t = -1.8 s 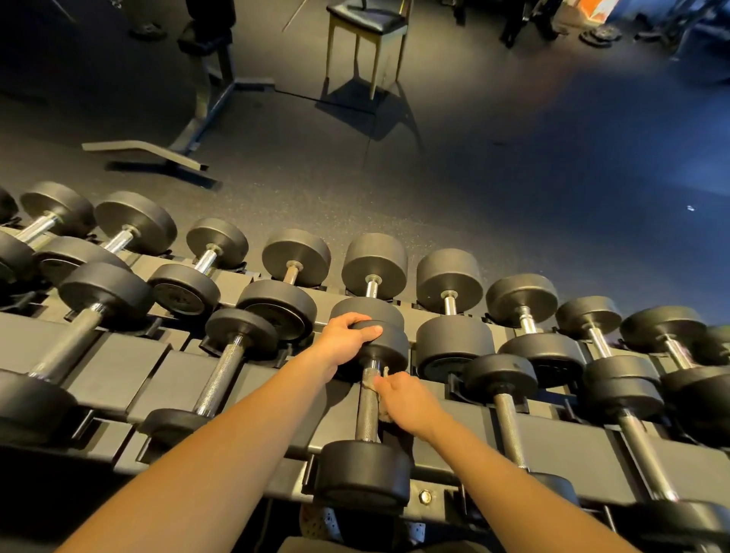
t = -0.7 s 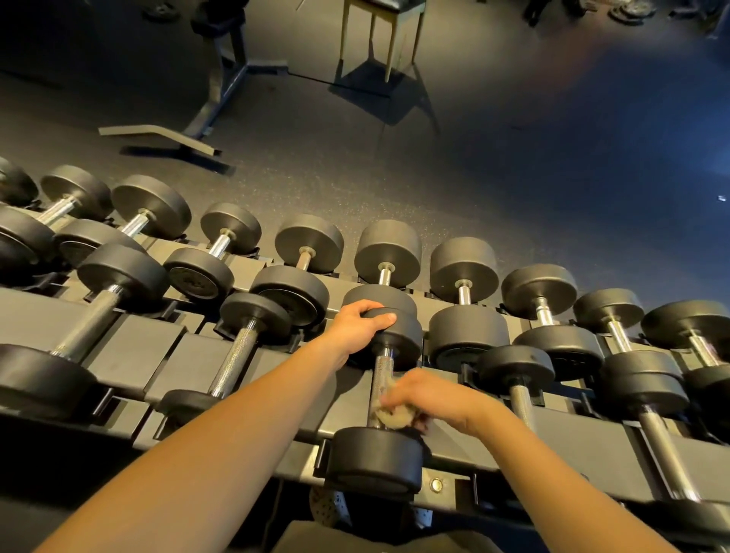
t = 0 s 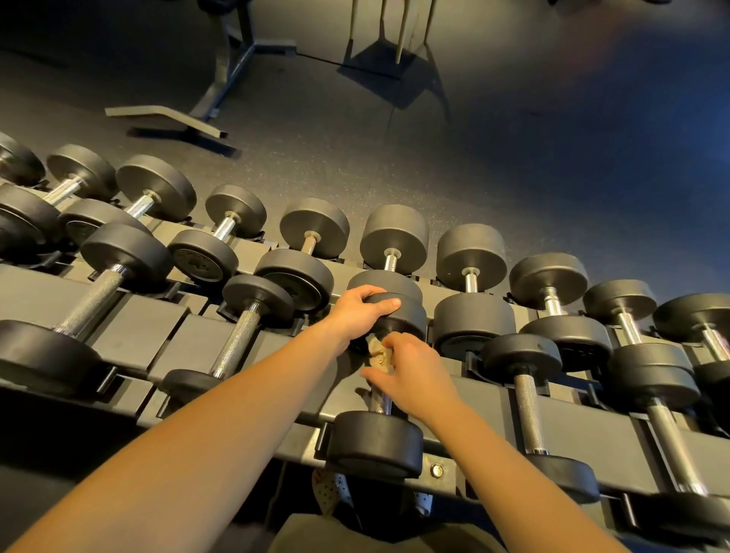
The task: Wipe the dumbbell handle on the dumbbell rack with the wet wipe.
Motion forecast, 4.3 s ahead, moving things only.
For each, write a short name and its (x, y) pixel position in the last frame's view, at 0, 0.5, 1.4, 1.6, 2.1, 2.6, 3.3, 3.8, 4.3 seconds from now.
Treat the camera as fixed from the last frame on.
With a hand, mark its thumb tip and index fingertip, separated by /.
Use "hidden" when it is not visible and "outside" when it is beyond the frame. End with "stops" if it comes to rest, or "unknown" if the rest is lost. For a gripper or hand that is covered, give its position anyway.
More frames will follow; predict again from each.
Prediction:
crumpled wet wipe: (380, 356) (396, 357) (377, 353) (371, 401) (394, 360) (400, 353) (329, 342) (267, 332) (207, 364)
left hand: (396, 299)/(387, 291) (397, 297)/(388, 291) (397, 298)/(389, 293) (397, 299)/(389, 293) (397, 297)/(388, 290) (386, 317)/(366, 290) (313, 342)/(315, 331) (258, 400)/(183, 373) (259, 401)/(163, 363)
right hand: (365, 361)/(378, 347) (396, 348)/(399, 365) (379, 343)/(382, 340) (374, 400)/(380, 407) (397, 359)/(397, 379) (409, 357)/(398, 362) (380, 358)/(374, 346) (269, 327)/(276, 333) (218, 368)/(216, 358)

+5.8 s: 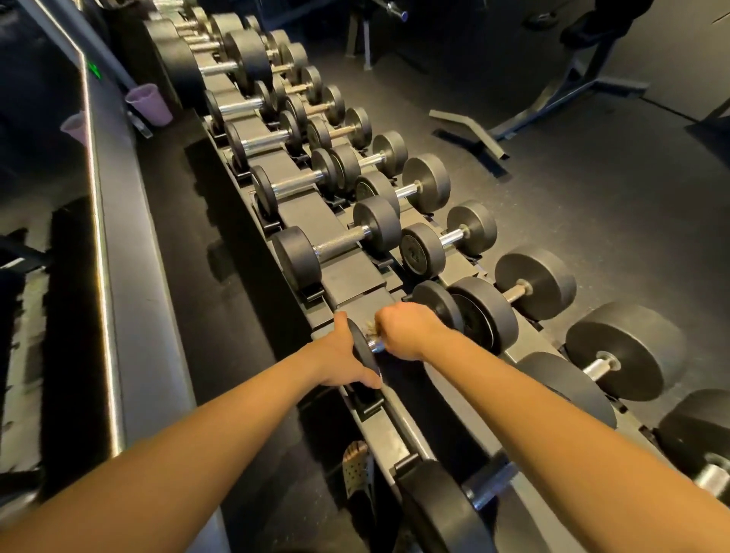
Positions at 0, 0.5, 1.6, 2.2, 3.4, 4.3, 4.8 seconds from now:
crumpled wet wipe: (373, 334) hidden (387, 354) (408, 341) (423, 325) (421, 315) (427, 318)
left hand: (379, 384)/(342, 308) (380, 386)/(346, 308) (381, 383)/(343, 308) (381, 384)/(347, 308) (365, 343)/(357, 334) (418, 308)/(420, 309) (429, 316)/(422, 317)
right hand: (383, 336)/(384, 330) (370, 334)/(373, 337) (394, 358)/(387, 354) (406, 346)/(398, 338) (421, 323)/(412, 328) (439, 326)/(426, 313) (445, 312)/(456, 299)

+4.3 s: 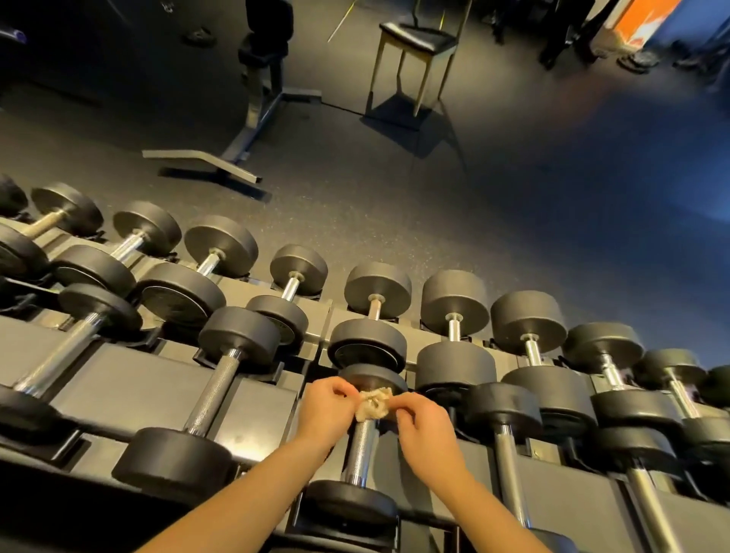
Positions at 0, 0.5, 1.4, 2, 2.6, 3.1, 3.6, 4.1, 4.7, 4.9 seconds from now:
crumpled wet wipe: (373, 404) (375, 400) (366, 402) (376, 398) (367, 401) (382, 413) (366, 396) (368, 394) (378, 401) (388, 397)
left hand: (358, 396)/(363, 397) (376, 397)/(369, 402) (364, 396)/(378, 404) (380, 396)/(371, 398) (360, 395)/(356, 407) (382, 408)/(385, 410) (369, 389)/(350, 390) (376, 391)/(367, 413) (378, 404)/(378, 397) (380, 396)/(377, 390)
right hand: (402, 404)/(383, 401) (389, 383)/(383, 363) (388, 386)/(392, 378) (393, 387)/(393, 380) (396, 393)/(394, 383) stops

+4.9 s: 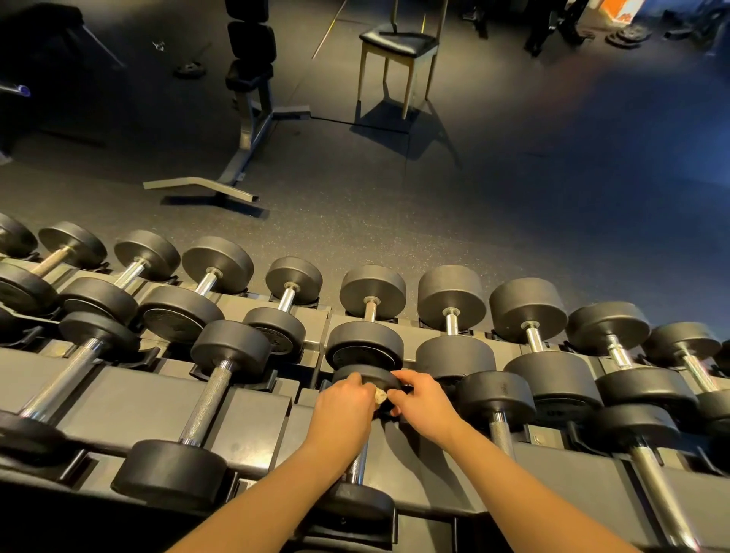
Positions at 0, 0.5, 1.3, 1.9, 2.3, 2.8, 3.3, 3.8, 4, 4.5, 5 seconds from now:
crumpled wet wipe: (379, 396) (344, 430) (366, 405) (326, 437) (258, 397) (196, 411) (200, 408) (203, 404) (194, 432) (196, 413) (197, 395)
left hand: (370, 396)/(368, 390) (361, 417)/(351, 427) (375, 404)/(361, 411) (342, 435)/(326, 426) (268, 400)/(262, 410) (216, 469)/(138, 445) (227, 465)/(139, 435) (226, 466)/(133, 436) (225, 466)/(131, 437) (224, 466)/(131, 436) (212, 472)/(140, 440)
right hand: (390, 390)/(382, 378) (389, 398)/(384, 374) (386, 403)/(382, 372) (370, 385)/(362, 387) (260, 399)/(248, 413) (202, 413)/(197, 411) (205, 421)/(196, 411) (209, 405)/(211, 406) (201, 442)/(207, 451) (192, 441)/(197, 446) (203, 393)/(197, 395)

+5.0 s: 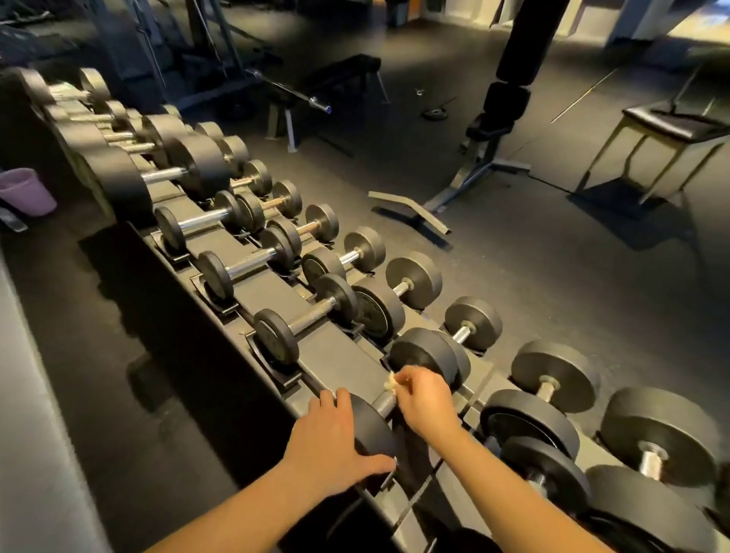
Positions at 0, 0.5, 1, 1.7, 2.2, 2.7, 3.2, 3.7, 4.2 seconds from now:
crumpled wet wipe: (391, 382) (380, 387) (387, 385) (397, 382) (407, 389) (421, 383) (412, 390) stops
right hand: (397, 384)/(390, 382) (381, 387)/(385, 379) (378, 406)/(373, 407) (403, 397)/(399, 383) (424, 404)/(413, 373) (419, 380)/(408, 377) (421, 385)/(413, 381) (397, 397)/(396, 374) (418, 408)/(418, 397)

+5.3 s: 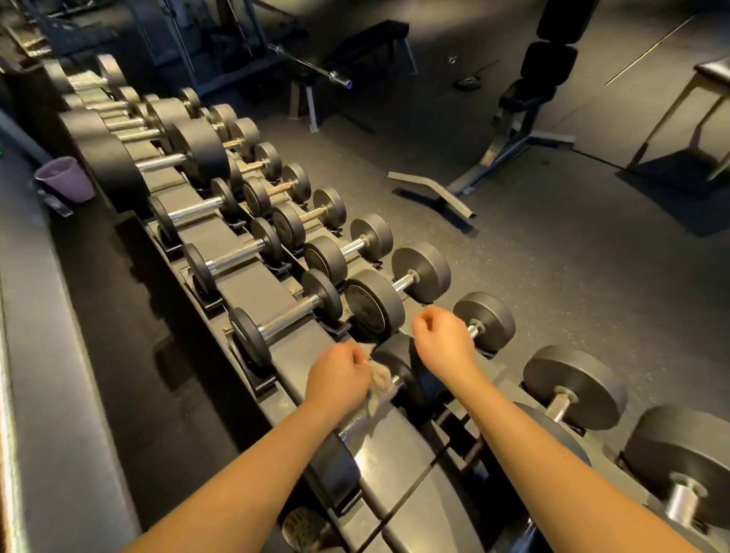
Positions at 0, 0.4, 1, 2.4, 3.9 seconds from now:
crumpled wet wipe: (378, 382) (395, 381) (394, 389) (364, 427) (383, 389)
left hand: (361, 364)/(365, 373) (379, 381)/(382, 393) (390, 380)/(373, 399) (364, 436)/(343, 420) (369, 385)/(362, 397)
right hand: (419, 317)/(419, 334) (397, 318)/(396, 337) (398, 322)/(397, 339) stops

